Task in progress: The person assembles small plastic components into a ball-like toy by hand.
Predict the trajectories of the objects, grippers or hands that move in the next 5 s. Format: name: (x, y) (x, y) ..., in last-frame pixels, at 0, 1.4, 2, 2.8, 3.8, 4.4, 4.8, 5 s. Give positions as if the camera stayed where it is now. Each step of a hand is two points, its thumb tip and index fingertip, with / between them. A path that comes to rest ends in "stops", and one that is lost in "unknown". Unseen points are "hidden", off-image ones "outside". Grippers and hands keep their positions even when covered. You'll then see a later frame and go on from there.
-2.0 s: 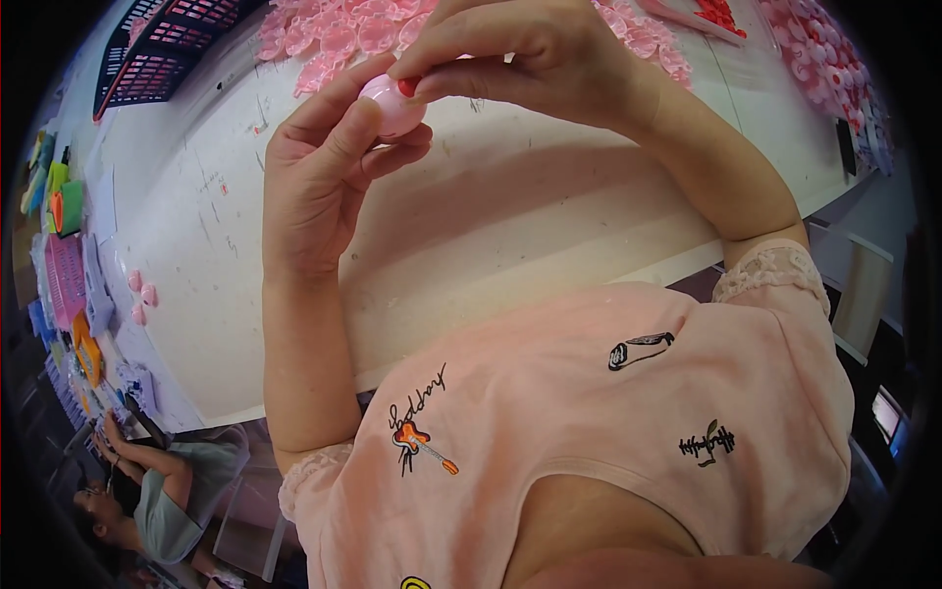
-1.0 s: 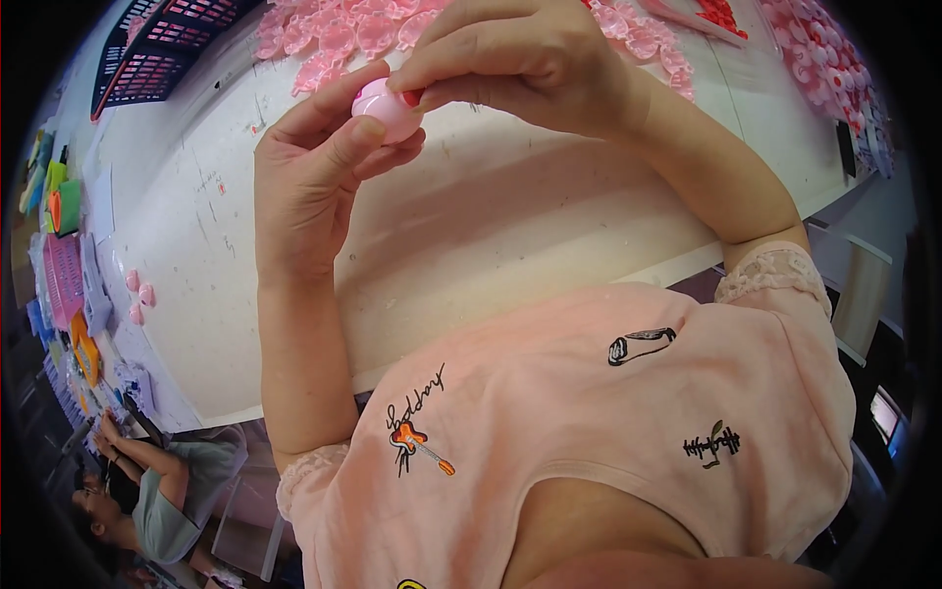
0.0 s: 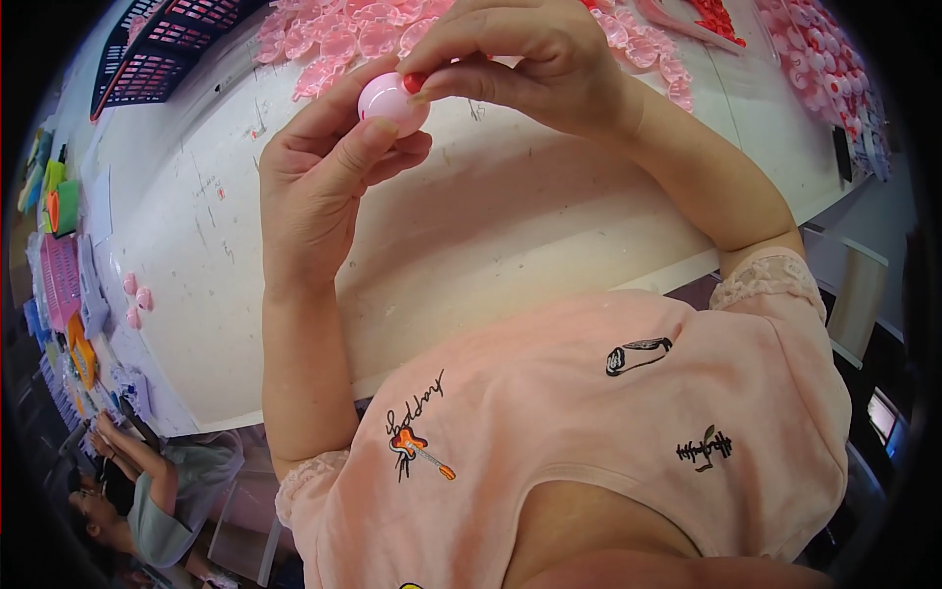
pink plastic ball: (393, 106) (379, 100) (389, 109) (376, 100) (399, 120) (413, 117) (428, 108) (427, 101)
small round red cap: (412, 82) (390, 91) (398, 97) (356, 72) (377, 105) (401, 115) (435, 91) (429, 86)
left hand: (386, 115)/(387, 66) (382, 139)/(344, 59) (401, 145)/(377, 71) (346, 109)/(363, 64) (411, 147)/(384, 81) (417, 138)/(392, 86) (450, 134)/(415, 81) (444, 128)/(413, 77)
right hand: (436, 89)/(417, 60) (404, 54)/(383, 106) (392, 70)/(397, 117) (408, 121)/(394, 55) (384, 119)/(391, 127) (403, 88)/(378, 99) (438, 64)/(406, 76) (432, 62)/(393, 75)

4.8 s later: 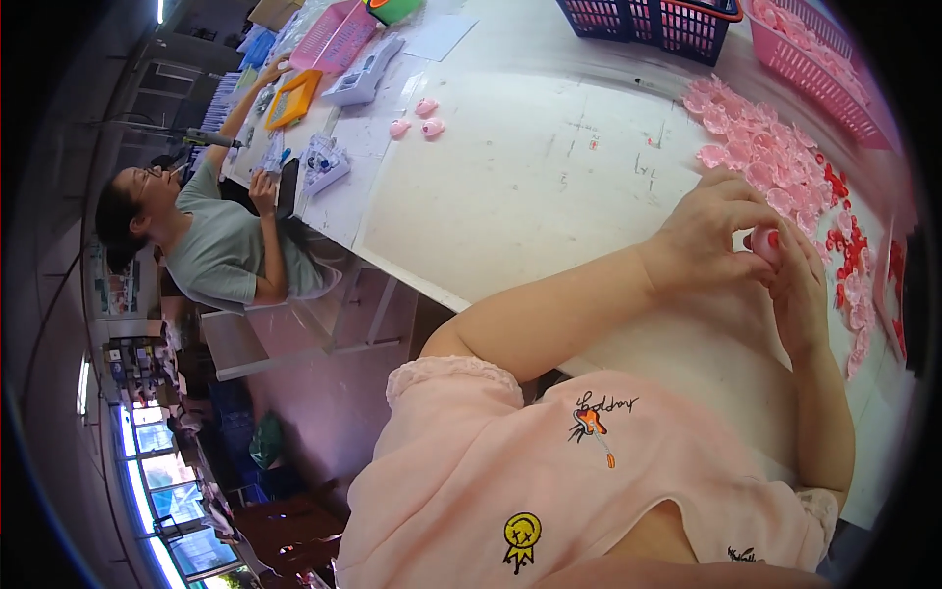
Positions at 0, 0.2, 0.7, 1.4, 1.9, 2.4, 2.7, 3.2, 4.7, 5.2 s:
pink plastic ball: (764, 244) (769, 242) (757, 237) (731, 201) (742, 215) (728, 215) (718, 207) (755, 238) (763, 264) (761, 260)
small round red cap: (774, 240) (776, 236) (757, 227) (722, 179) hidden hidden hidden hidden hidden hidden
red plastic stem piece: hidden hidden hidden hidden hidden hidden hidden (818, 262) (796, 283) (794, 274)
left hand: (761, 268)/(775, 228) (762, 263)/(778, 225) (746, 250)/(761, 216) (734, 219)/(739, 175) (741, 221)/(750, 186) (726, 220)/(735, 186) (716, 208)/(727, 176) (758, 238)/(765, 209) (769, 263)/(774, 244) (765, 256)/(771, 240)
right hand: (787, 229)/(762, 214) (788, 227)/(761, 208) (774, 220)/(746, 230) (825, 179)/(804, 176) (861, 306)/(863, 293) (898, 282)/(901, 271) (887, 251)/(889, 239) (834, 280)/(836, 255) (788, 294)/(795, 270) (782, 286)/(786, 262)

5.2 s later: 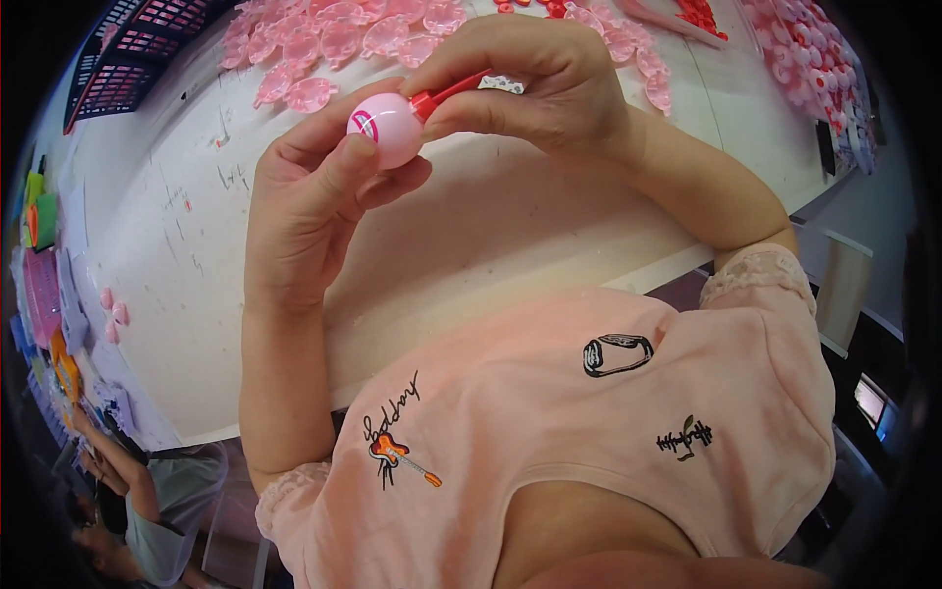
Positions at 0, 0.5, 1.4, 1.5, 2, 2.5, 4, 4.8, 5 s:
pink plastic ball: (384, 131) (393, 135) (383, 138) (366, 125) outside hidden hidden hidden hidden
red plastic stem piece: (442, 97) (440, 105) (418, 119) (402, 96) hidden hidden hidden hidden hidden
pink half shell with printed mouth: hidden hidden hidden hidden hidden hidden hidden (142, 2) (118, 33)
left hand: (366, 131)/(391, 89) (365, 130)/(403, 95) (396, 149)/(392, 102) (366, 129)/(367, 88) (383, 130)/(367, 54) (398, 154)/(399, 99) (440, 178)/(454, 132) (440, 171)/(463, 130) (452, 170)/(478, 134)
right hand: (440, 126)/(413, 98) (447, 122)/(424, 98) (434, 130)/(420, 108) (414, 120)/(391, 95) outside unknown

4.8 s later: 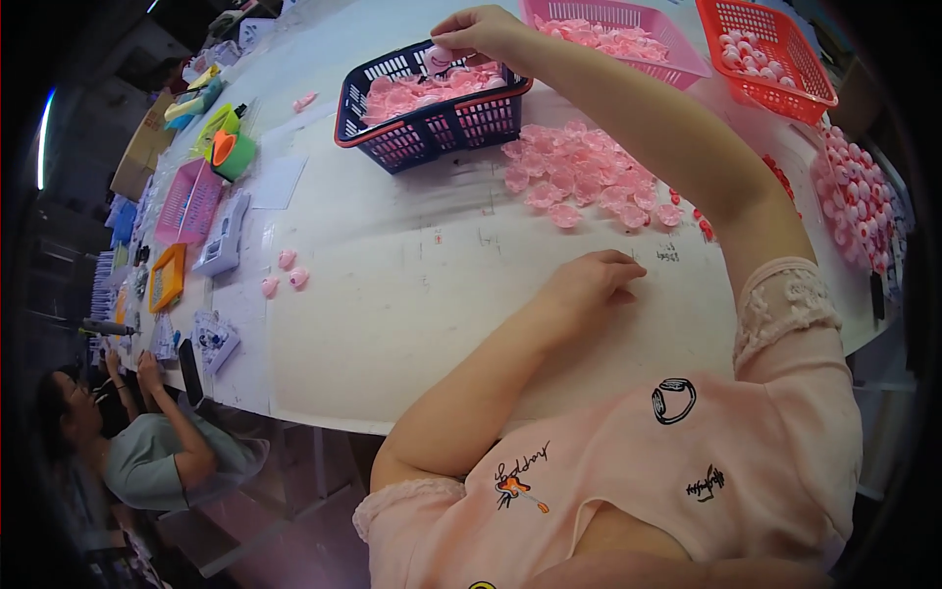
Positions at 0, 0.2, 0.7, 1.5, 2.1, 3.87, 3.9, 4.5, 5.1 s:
pink half shell with printed mouth: (437, 60) (436, 76) (507, 203) (523, 196) (534, 190) hidden hidden hidden hidden
left hand: (619, 296)/(639, 273) (634, 293)/(655, 275) (433, 221)/(442, 210) (464, 216)/(466, 204) (460, 209)/(462, 194) (388, 276)/(390, 265) (375, 280)/(378, 269) (360, 312)/(363, 292) (357, 293)/(359, 280)
right hand: (437, 41)/(433, 41) (436, 53)/(430, 52) (501, 192)/(499, 184) (523, 224)/(513, 207) (534, 204)/(533, 177) (296, 104)/(304, 98) (296, 109)/(306, 105) (318, 105)/(313, 99) (301, 116)/(310, 119)

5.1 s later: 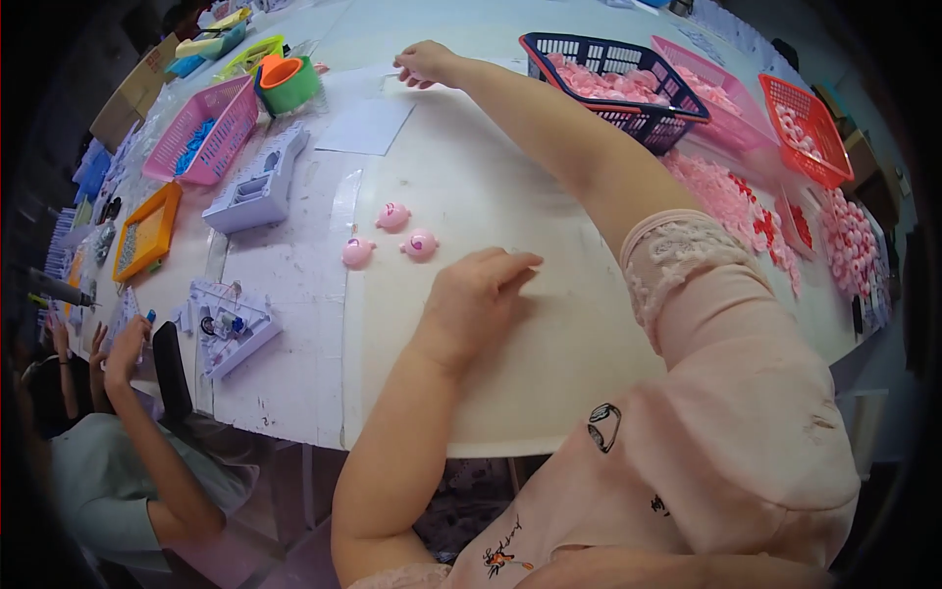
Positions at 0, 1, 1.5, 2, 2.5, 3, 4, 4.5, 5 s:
pink half shell with printed mouth: hidden hidden hidden hidden hidden (616, 243) (623, 230) (719, 193) (719, 252)
pink half shell with printed mark: (319, 68) hidden hidden hidden (620, 226) hidden hidden (634, 241) (634, 241)
left hand: (521, 277)/(532, 260) (512, 278)/(523, 249) (503, 288)/(509, 266) (472, 288)/(488, 264) (504, 257)/(515, 244) (622, 251)/(622, 226) (632, 231)/(629, 203) (713, 214)/(724, 158) (704, 267)/(731, 213)
right hand: (395, 64)/(398, 72) (360, 60)/(357, 60) (336, 80)/(341, 74) (400, 102)/(401, 96) (608, 223)/(599, 218) (638, 265)/(637, 213) (671, 353)/(668, 345) (695, 296)/(689, 283) (739, 261)/(717, 268)

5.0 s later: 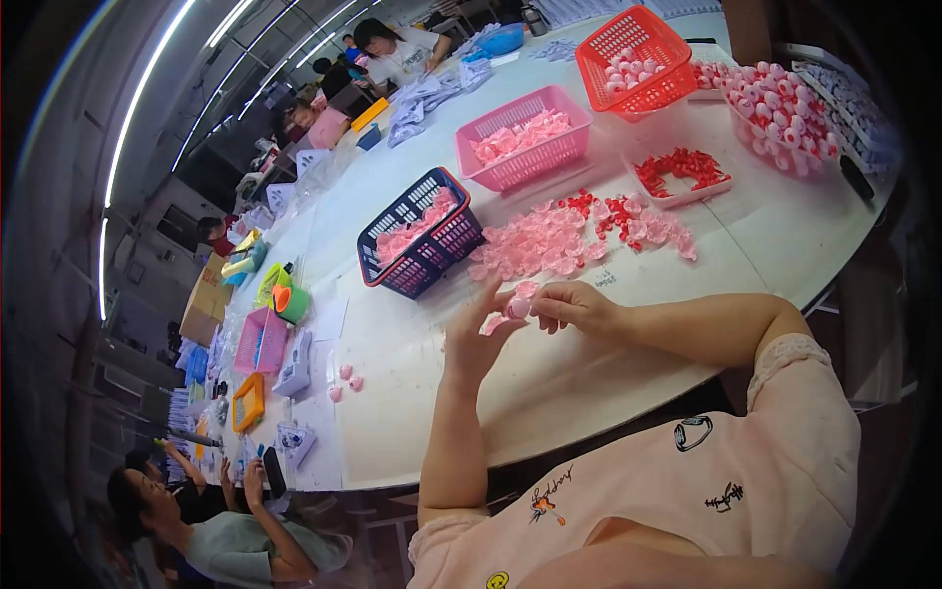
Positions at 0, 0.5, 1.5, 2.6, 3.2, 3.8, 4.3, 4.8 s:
pink half shell with printed mouth: (517, 308) (533, 298) (527, 308) (482, 296) (516, 293) (526, 315) (521, 314) (503, 304)
left hand: (523, 323)/(500, 274) (534, 321)/(534, 290) (534, 318)/(527, 295) (470, 293)/(475, 281) (517, 304)/(509, 284) (530, 326)/(525, 301) (527, 325)/(522, 299) (505, 309)/(496, 286)
right hand: (539, 302)/(536, 317) (542, 307)/(542, 318) (564, 266)/(566, 257) (524, 294)/(526, 285) (534, 295)/(541, 305) (537, 309)/(537, 311) (533, 305)/(534, 309) (528, 281)/(525, 287)

